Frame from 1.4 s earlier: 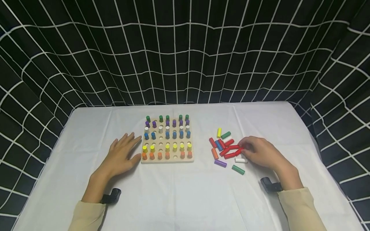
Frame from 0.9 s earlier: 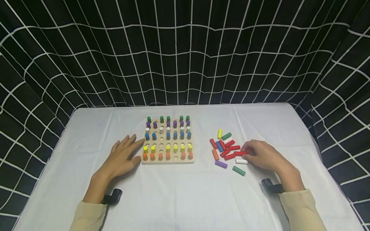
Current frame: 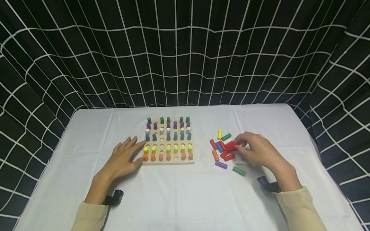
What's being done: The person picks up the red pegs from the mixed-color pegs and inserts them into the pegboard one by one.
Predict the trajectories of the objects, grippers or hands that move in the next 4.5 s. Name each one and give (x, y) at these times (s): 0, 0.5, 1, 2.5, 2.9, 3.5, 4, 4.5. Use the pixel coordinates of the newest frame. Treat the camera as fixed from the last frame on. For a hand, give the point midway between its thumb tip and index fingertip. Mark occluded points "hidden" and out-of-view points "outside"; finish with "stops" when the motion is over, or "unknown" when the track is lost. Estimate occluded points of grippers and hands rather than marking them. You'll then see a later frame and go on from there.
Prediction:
red wooden peg: (235, 147) (227, 143) (216, 140) (188, 136) (181, 135) (174, 136) (168, 138) (160, 139)
right hand: (239, 144) (229, 141) (221, 139) (195, 134) (189, 133) (182, 134) (176, 136) (169, 136)

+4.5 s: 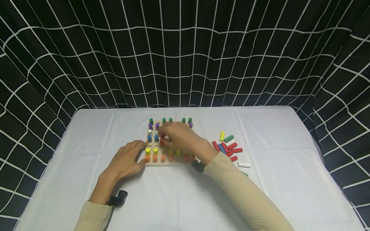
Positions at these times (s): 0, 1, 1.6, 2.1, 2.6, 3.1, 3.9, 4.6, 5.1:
red wooden peg: (162, 140) (149, 142) stops
right hand: (171, 137) (159, 140) (158, 142) (164, 140) (177, 142) (194, 142) (212, 145) (222, 146) (224, 146)

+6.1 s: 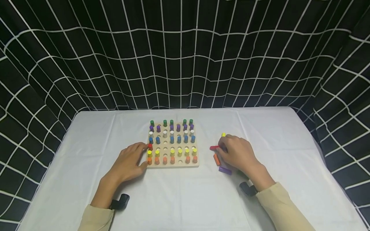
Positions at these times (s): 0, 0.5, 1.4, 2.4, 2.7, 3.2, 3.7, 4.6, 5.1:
red wooden peg: (215, 148) (215, 147) (205, 144) (192, 142) (187, 142) (181, 143) (173, 143) (158, 145) (158, 145)
right hand: (224, 144) (222, 142) (211, 140) (198, 140) (195, 140) (188, 141) (181, 141) (169, 142) (164, 142)

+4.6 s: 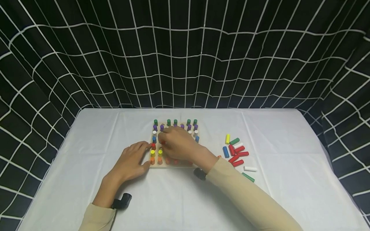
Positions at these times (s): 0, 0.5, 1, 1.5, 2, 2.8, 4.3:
right hand: (173, 142) (168, 141) (169, 141) (174, 141) (184, 141) (200, 142) (231, 150)

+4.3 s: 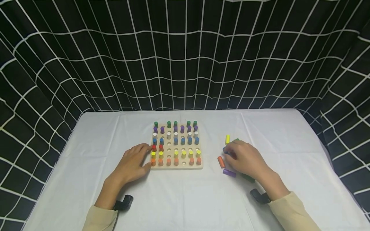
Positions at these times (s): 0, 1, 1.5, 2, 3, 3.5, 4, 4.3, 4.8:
red wooden peg: hidden hidden (231, 158) (229, 156) (229, 152) (224, 149) (215, 146) (210, 143) (201, 142)
right hand: (230, 150) (236, 157) (234, 156) (232, 155) (232, 150) (228, 146) (222, 144) (217, 141) (207, 140)

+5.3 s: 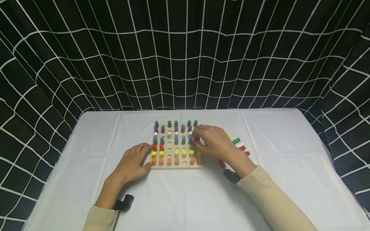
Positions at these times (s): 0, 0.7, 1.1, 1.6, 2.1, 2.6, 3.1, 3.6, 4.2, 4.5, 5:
red wooden peg: (195, 142) (181, 144) (175, 145) (170, 146) stops
right hand: (201, 140) (189, 141) (183, 142) (179, 143) (180, 144) (191, 144) (205, 144) (217, 146) (228, 149) (233, 151) (240, 155)

